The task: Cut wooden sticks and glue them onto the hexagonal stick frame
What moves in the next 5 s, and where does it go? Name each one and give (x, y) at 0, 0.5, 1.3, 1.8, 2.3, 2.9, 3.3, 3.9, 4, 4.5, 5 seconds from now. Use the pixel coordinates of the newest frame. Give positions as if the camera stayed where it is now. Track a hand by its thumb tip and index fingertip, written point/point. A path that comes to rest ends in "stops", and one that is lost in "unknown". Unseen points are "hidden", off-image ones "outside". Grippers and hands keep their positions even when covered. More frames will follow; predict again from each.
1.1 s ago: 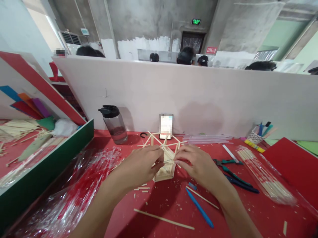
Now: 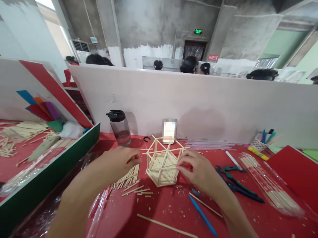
hexagonal wooden stick frame: (163, 163) (165, 162) (167, 163) stops
blue hot glue gun: hidden hidden hidden hidden (202, 167) (202, 165) (222, 147) (213, 168) (212, 169) (208, 171) (212, 171)
left hand: (137, 158)/(133, 167) (155, 161)/(160, 165) (169, 169)/(170, 166) (171, 168)/(169, 171) (172, 168)/(168, 171) (169, 167)/(170, 170) stops
right hand: (177, 167)/(178, 169) (178, 167)/(177, 168) (184, 165)/(178, 164) (184, 166)/(176, 165) (219, 175)/(222, 179) (201, 171)/(206, 176) (213, 156)/(214, 162) (208, 173)/(211, 175) (206, 174)/(212, 177) stops

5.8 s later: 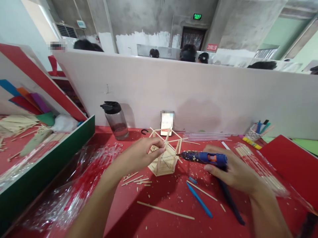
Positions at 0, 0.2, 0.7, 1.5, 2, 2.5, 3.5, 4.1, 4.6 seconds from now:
blue hot glue gun: (209, 159) (196, 159) (186, 160) (188, 160) (194, 163) (227, 144) (198, 153) stops
left hand: (166, 149)/(164, 154) (164, 145)/(162, 150) (162, 145)/(162, 149) (163, 145)/(163, 149) (163, 144)/(162, 147) (167, 156)/(170, 160) (168, 157)/(169, 162) (151, 152)/(153, 153) (151, 152)/(154, 157)
right hand: (203, 165)/(209, 167) (193, 165)/(196, 164) (182, 165)/(189, 166) (183, 165)/(192, 167) (190, 170)/(194, 169) (218, 153)/(223, 158) (201, 159)/(201, 158) (176, 156)/(173, 156) (166, 160)/(165, 162)

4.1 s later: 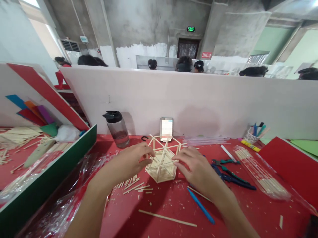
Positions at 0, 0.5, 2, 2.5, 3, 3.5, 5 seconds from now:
left hand: (152, 158)/(154, 159) (152, 158)/(154, 163) (153, 152)/(151, 157) (121, 147)/(120, 145) (132, 138)/(129, 146) (146, 154)/(147, 152) (144, 146)/(143, 149)
right hand: (175, 161)/(172, 161) (166, 165)/(165, 167) (166, 165)/(165, 167) (166, 165)/(164, 167) (186, 152)/(181, 151) (180, 168)/(175, 152) (188, 152)/(187, 155)

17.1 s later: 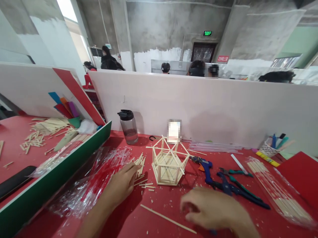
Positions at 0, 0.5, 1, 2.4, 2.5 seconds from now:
left hand: (135, 172)/(142, 169) (144, 191)/(146, 195) (139, 184)/(141, 188) (136, 184)/(139, 189) (136, 184)/(139, 190)
right hand: (191, 212)/(186, 213) (151, 200)/(150, 195) (156, 194)/(156, 203) (146, 207)/(149, 214) (147, 207)/(150, 214)

